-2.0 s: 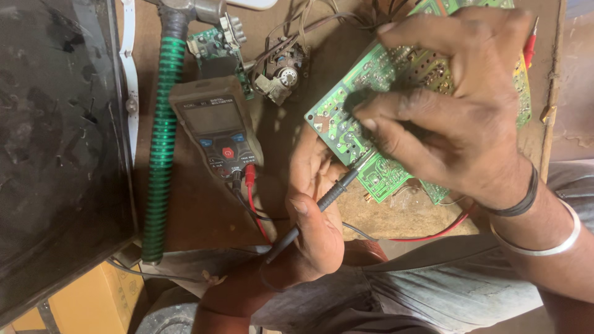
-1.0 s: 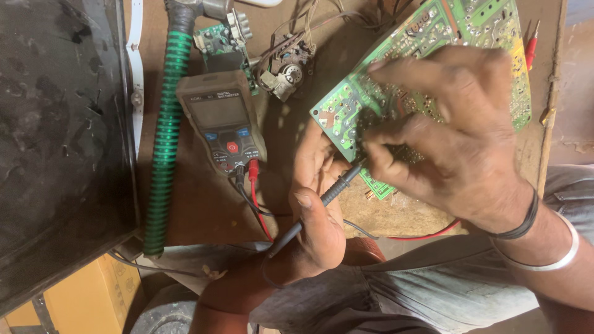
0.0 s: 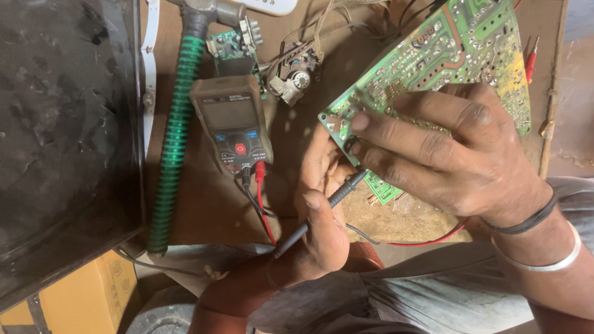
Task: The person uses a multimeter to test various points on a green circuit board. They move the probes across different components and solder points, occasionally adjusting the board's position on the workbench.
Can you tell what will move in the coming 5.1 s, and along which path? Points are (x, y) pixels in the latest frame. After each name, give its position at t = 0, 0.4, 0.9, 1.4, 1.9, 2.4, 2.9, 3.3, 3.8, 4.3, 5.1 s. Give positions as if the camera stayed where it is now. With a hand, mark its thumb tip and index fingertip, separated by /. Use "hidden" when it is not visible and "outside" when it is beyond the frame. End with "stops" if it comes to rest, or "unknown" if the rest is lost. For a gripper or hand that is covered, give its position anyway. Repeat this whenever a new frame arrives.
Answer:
black multimeter probe: (323, 209) (326, 206) (336, 205) stops
left hand: (309, 199)/(328, 119) (317, 196)/(329, 115) (316, 197)/(329, 121) (313, 196)/(331, 124) (318, 199)/(328, 125) (322, 201)/(332, 119) (321, 199)/(332, 119) (321, 202)/(328, 122) (320, 200)/(329, 120) (320, 201)/(329, 121) (323, 196)/(325, 122)
right hand: (373, 152)/(361, 150) (374, 153)/(350, 139) (405, 133)/(410, 131) (383, 149)/(381, 143) (384, 148)/(384, 137) (383, 151)/(381, 139) (380, 149)/(378, 136) (380, 149)/(377, 136) (385, 147)/(381, 136) (385, 151)/(380, 139) (383, 153)/(375, 138)

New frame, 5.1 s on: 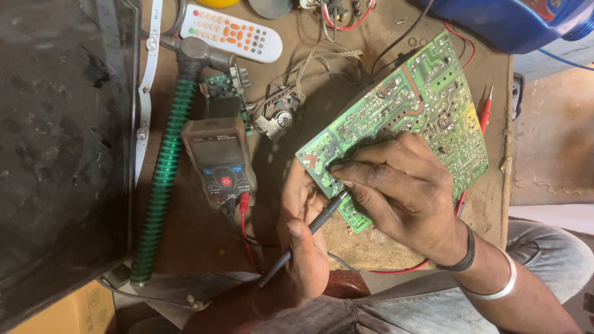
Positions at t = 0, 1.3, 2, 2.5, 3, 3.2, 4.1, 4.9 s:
left hand: (292, 226)/(300, 154) (289, 229)/(302, 152) (281, 231)/(304, 149) (265, 234)/(304, 151) (267, 232)/(304, 152) (272, 232)/(304, 154) (271, 235)/(304, 154) (272, 239)/(302, 156)
right hand: (350, 183)/(340, 171) (360, 171)/(357, 165) (349, 177)/(346, 170) (354, 187)/(344, 179) (350, 182)/(341, 174) (346, 185)/(337, 174) (344, 180)/(330, 174) (342, 182)/(331, 173)

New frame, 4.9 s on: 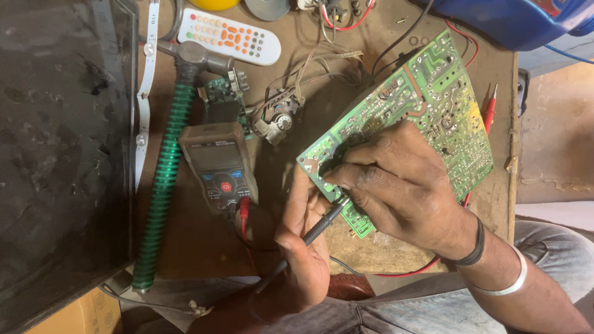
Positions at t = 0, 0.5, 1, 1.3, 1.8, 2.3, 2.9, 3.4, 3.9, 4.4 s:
right hand: (344, 183)/(333, 175) (347, 188)/(333, 177) (344, 186)/(333, 178) (346, 187)/(333, 177) (345, 187)/(332, 177) (347, 183)/(338, 179) (422, 142)/(424, 144) (408, 150)/(411, 141) (391, 161)/(393, 155) (391, 162)/(392, 156)

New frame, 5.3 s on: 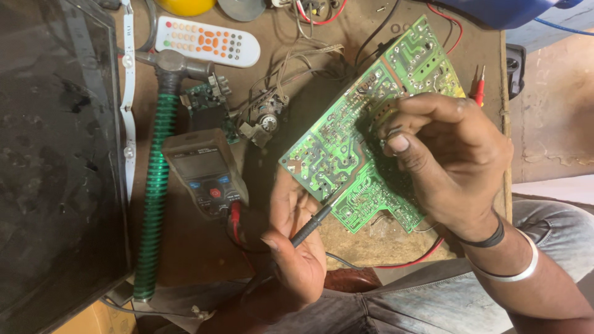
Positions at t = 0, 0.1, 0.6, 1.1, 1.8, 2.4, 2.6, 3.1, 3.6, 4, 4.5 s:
black multimeter probe: (294, 241) (294, 241) (294, 244) (307, 252) (307, 290) (324, 302) (322, 301) (322, 301) (317, 309) (310, 309) (304, 303)
tiny silver-white component: (388, 135) (388, 134) (393, 138) (383, 142) (346, 224) (346, 219) (345, 218) (347, 219) (344, 223) (343, 233) (344, 221)
left hand: (263, 241)/(294, 155) (263, 241)/(294, 155) (266, 241)/(292, 156) (293, 253)/(272, 170) (342, 228)/(335, 223) (318, 243)/(333, 217) (322, 243)/(332, 217) (334, 254)/(334, 221) (324, 242)/(332, 228) (329, 230)/(325, 226) (342, 225)/(331, 211)
right hand: (398, 138)/(408, 110) (398, 135)/(409, 113) (399, 141)/(411, 129) (389, 150)/(399, 136) (355, 221)/(370, 205) (352, 212)/(343, 203) (350, 216)/(342, 204) (352, 215)/(342, 206) (354, 221)/(344, 209) (355, 233)/(346, 218) (356, 214)/(357, 211)

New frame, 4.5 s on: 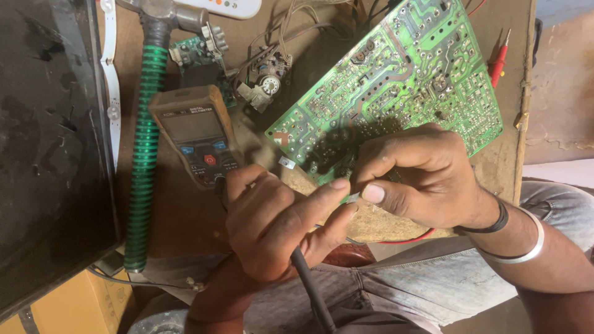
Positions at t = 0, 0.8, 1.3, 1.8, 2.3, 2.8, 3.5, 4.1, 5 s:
black multimeter probe: (308, 281) (296, 283) (302, 282) (288, 276) (281, 269) (288, 271) (292, 273) (312, 278) (302, 275)
tiny silver-white component: (353, 198) (350, 200) (350, 199) (351, 204) (347, 201) (349, 203) (351, 202) (349, 205) (346, 209)
left hand: (350, 203)/(340, 186) (350, 209)/(337, 189) (351, 206)/(336, 190) (343, 213)/(342, 198) (343, 218)/(341, 195) (343, 214)/(343, 203) (339, 208)/(338, 200) (348, 217)/(348, 205) (358, 223)/(341, 205)
right hand: (366, 191)/(366, 188) (355, 188)/(360, 173) (356, 196)/(356, 180) (358, 201)/(357, 192) (357, 200)/(360, 194) (352, 201)/(356, 194) (356, 203)/(363, 194) (360, 207)/(373, 203) (346, 217)/(362, 188)

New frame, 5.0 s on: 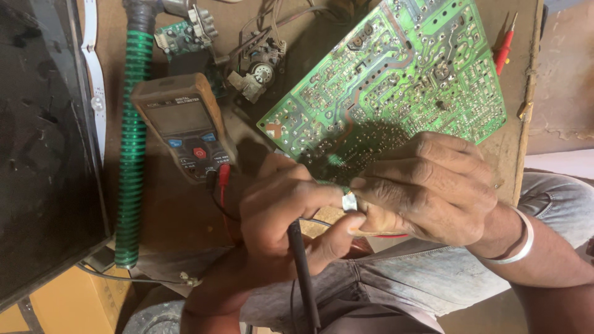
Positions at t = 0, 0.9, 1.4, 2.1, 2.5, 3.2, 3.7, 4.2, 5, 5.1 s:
black multimeter probe: (303, 269) (289, 265) (308, 266) (296, 271) (293, 265) (316, 274) (313, 273) (306, 273) stops
left hand: (361, 216)/(344, 197) (344, 212)/(337, 208) (348, 202)/(337, 201) (332, 200)/(327, 193) (332, 203)/(325, 199) (341, 205)/(328, 197) (339, 205)/(326, 199) (333, 206)/(321, 203) (350, 209)/(332, 178) (350, 211)/(324, 179)
right hand: (349, 209)/(366, 180) (360, 201)/(364, 195) (368, 146)/(370, 122) (348, 191)/(355, 178) (345, 202)/(355, 185) (344, 196)/(357, 187) (344, 197)/(354, 188) (343, 202)/(353, 196) (360, 195)/(376, 187) (359, 196)/(372, 188)

